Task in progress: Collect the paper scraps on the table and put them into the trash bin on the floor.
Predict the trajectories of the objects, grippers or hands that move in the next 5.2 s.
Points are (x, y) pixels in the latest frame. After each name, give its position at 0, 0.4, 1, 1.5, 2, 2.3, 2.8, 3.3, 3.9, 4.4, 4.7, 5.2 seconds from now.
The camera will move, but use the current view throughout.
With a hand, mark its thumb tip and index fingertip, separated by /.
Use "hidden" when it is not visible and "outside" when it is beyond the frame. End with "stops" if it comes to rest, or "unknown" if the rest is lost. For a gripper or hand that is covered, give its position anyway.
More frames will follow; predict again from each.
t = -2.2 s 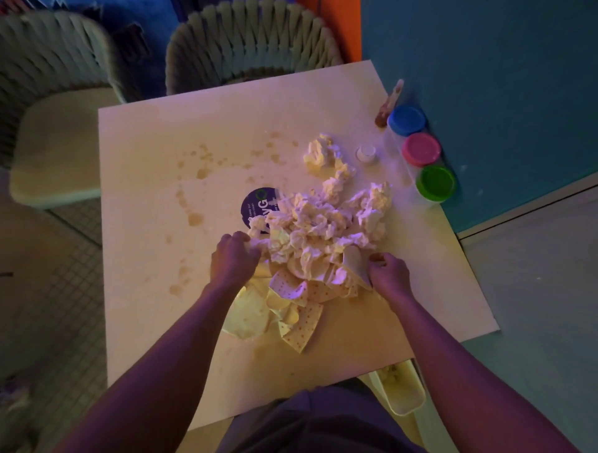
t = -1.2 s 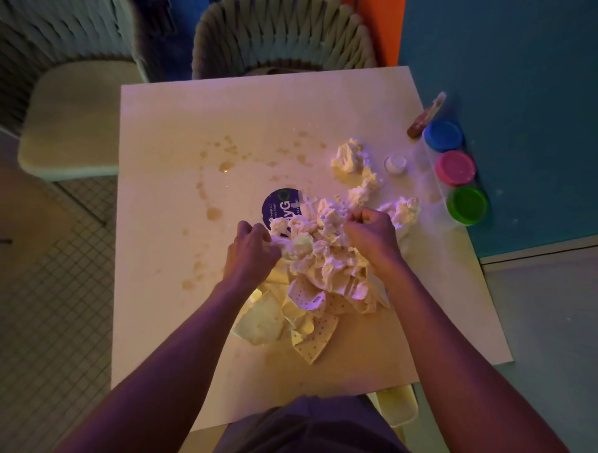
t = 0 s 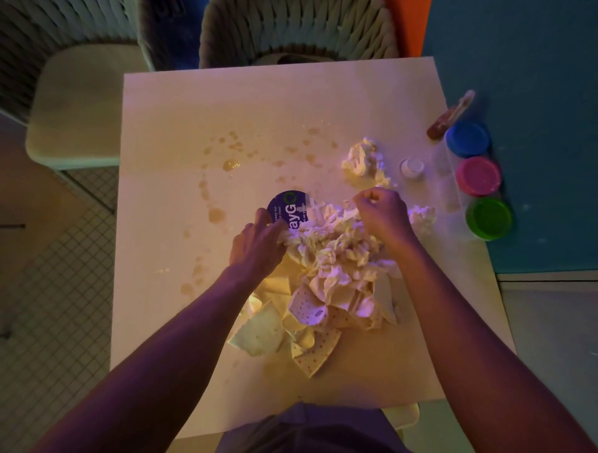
crumpled white tissue wad: (360, 159) (360, 154) (354, 162) (401, 210) (436, 249) (439, 253) (440, 276) (428, 317) (442, 298) (431, 290) (420, 290) (434, 307)
bunch of white tissue scraps: (286, 237) (286, 235) (270, 233) (290, 244) (330, 240) (362, 251) (384, 246) (404, 248) (421, 259) (402, 263) (387, 246) (412, 254)
left hand: (284, 250)/(282, 229) (282, 240)/(274, 230) (266, 238)/(267, 233) (308, 243)/(284, 247) (343, 250)/(335, 241) (361, 262)/(381, 251) (408, 229)/(395, 253) (408, 212)/(412, 241) (451, 286)/(431, 246) (412, 273)/(415, 251) (386, 260)/(400, 242) (410, 270)/(424, 259)
right hand: (361, 198)/(354, 203) (350, 160)/(362, 160) (355, 166)/(364, 179) (394, 212)/(405, 210) (435, 241)/(448, 237) (446, 247)/(455, 235) (472, 225)/(453, 257) (419, 275)/(409, 293) (432, 260)/(427, 276) (420, 262)/(418, 274) (421, 257)/(411, 260) (446, 297)/(440, 284)

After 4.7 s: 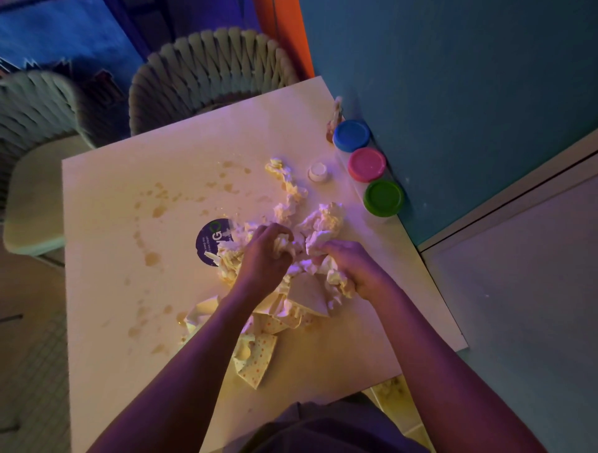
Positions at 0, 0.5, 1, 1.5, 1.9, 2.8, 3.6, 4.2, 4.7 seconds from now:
crumpled white tissue wad: (336, 278) (360, 291) (385, 310) (362, 282) (327, 270) (373, 271) (331, 273) (352, 283) (376, 340)
bunch of white tissue scraps: (284, 246) (306, 246) (343, 280) (334, 278) (294, 245) (337, 251) (294, 220) (287, 237) (318, 268)
left hand: (288, 258)/(293, 239) (310, 262)/(316, 248) (343, 285)/(355, 270) (344, 285)/(341, 269) (301, 257)/(301, 247) (338, 258)/(341, 239) (304, 229)/(302, 229) (310, 238)/(301, 242) (338, 265)/(333, 283)
right hand: (317, 248)/(314, 252) (356, 278)/(354, 268) (381, 284)/(376, 270) (354, 253)/(342, 228) (308, 254)/(307, 235) (364, 247)/(369, 260) (319, 268)/(325, 243) (343, 266)/(348, 269) (368, 314)/(373, 326)

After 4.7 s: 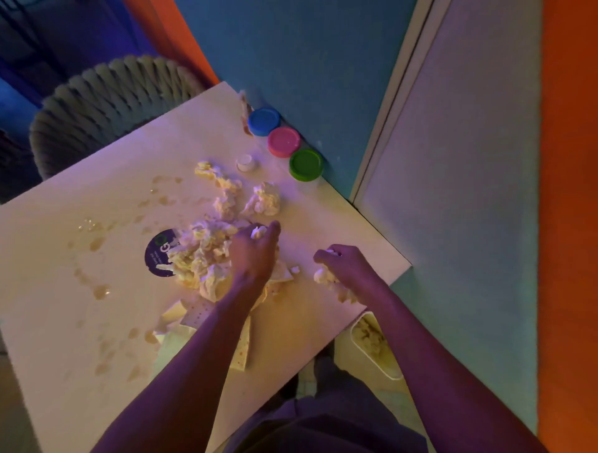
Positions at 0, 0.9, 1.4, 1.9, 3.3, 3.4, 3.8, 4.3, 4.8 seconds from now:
crumpled white tissue wad: (330, 278) outside outside (407, 444) (382, 357) (381, 353) (394, 353) (394, 353) hidden
bunch of white tissue scraps: (261, 233) (380, 365) (423, 430) (390, 378) (373, 342) (373, 341) (376, 337) (376, 337) hidden
left hand: (276, 223)/(277, 240) (403, 353)/(389, 367) (444, 419)/(433, 426) (407, 376)/(393, 371) unknown
right hand: (316, 259)/(324, 267) (412, 435)/(406, 436) outside (419, 410)/(411, 418) unknown

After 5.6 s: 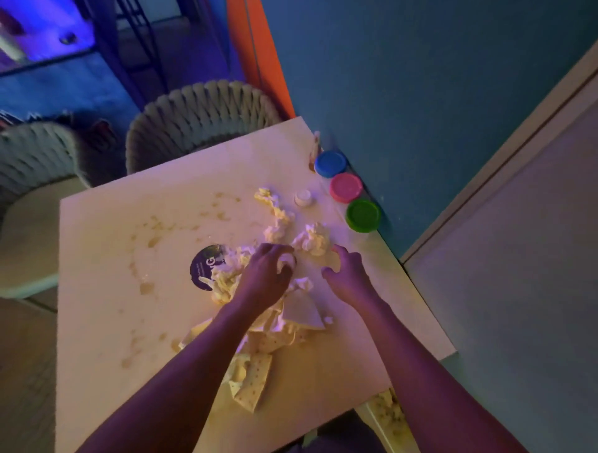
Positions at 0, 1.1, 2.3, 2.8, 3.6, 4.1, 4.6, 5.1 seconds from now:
twisted white tissue scraps: (278, 211) (280, 220) (223, 227) (254, 255) (205, 256) (207, 257) (203, 256) (207, 243)
crumpled white tissue clump: (313, 239) (307, 240) (276, 233) (285, 225) (263, 256) (263, 256) (263, 257) (252, 252)
left hand: (286, 269)/(291, 251) (289, 212)/(285, 197) (235, 216)/(227, 223) (259, 269)/(258, 241) (207, 256)/(220, 253) (209, 257)/(216, 251) (199, 248)/(205, 248) (202, 237)/(207, 240)
right hand: (325, 268)/(333, 247) (309, 242)/(307, 235) (272, 238)/(275, 229) (280, 232)/(280, 228) (264, 267)/(270, 250) (263, 263)/(268, 249) (265, 263)/(268, 248) (242, 257)/(244, 254)

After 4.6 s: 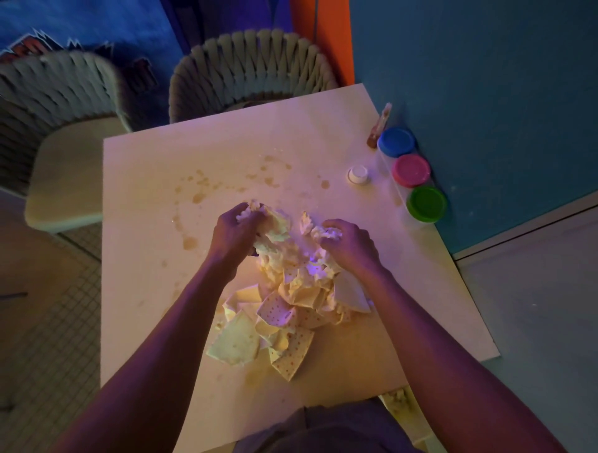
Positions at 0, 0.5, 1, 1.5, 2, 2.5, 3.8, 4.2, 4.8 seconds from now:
twisted white tissue scraps: (264, 222) (271, 210) (293, 208) (296, 209) (299, 199) (274, 196) (326, 293) (327, 308) (331, 314)
crumpled white tissue clump: (320, 233) (312, 226) (321, 222) (325, 221) (323, 225) (325, 234) (371, 329) (372, 342) (356, 335)
left hand: (263, 214)/(268, 215) (267, 203)/(271, 206) (304, 189)/(291, 209) (302, 202)/(294, 201) (300, 186)/(301, 178) (273, 186)/(273, 182) (332, 309)/(338, 289) (336, 318)/(328, 316) (348, 329)/(349, 322)
right hand: (322, 239)/(324, 224) (303, 229)/(302, 226) (301, 219)/(297, 226) (310, 224)/(313, 217) (304, 236)/(304, 233) (317, 249)/(314, 246) (351, 320)/(362, 320) (359, 328)/(363, 326) (351, 308)/(349, 304)

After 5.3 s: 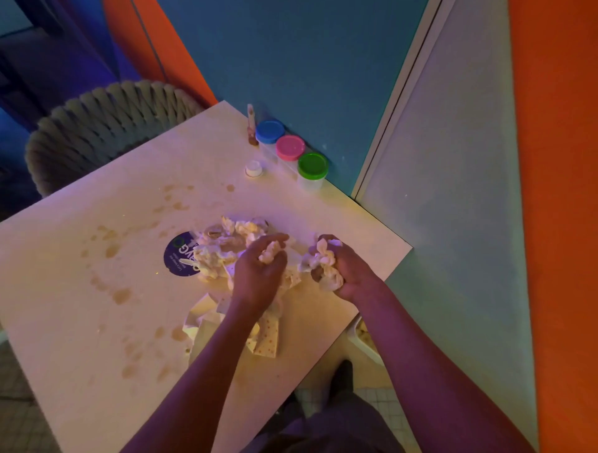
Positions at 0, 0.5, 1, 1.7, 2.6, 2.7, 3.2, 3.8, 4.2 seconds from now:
twisted white tissue scraps: (273, 252) (289, 259) (283, 257) (296, 254) (290, 254) (297, 253) (352, 273) (427, 362) (423, 377)
crumpled white tissue clump: (324, 265) (329, 262) (318, 257) (314, 261) (323, 258) (323, 260) (391, 297) (503, 425) (482, 437)
left hand: (283, 254)/(289, 238) (293, 266)/(306, 246) (295, 260)/(292, 259) (309, 255)/(309, 259) (311, 254)/(307, 255) (314, 253)/(311, 255) (373, 276)/(365, 281) (450, 359)/(431, 366) (441, 377)/(427, 383)
right hand: (315, 249)/(319, 244) (320, 246)/(321, 247) (307, 240)/(309, 241) (296, 235)/(297, 239) (315, 245)/(324, 243) (313, 247)/(319, 242) (383, 285)/(385, 280) (486, 396)/(496, 416) (467, 425)/(476, 428)

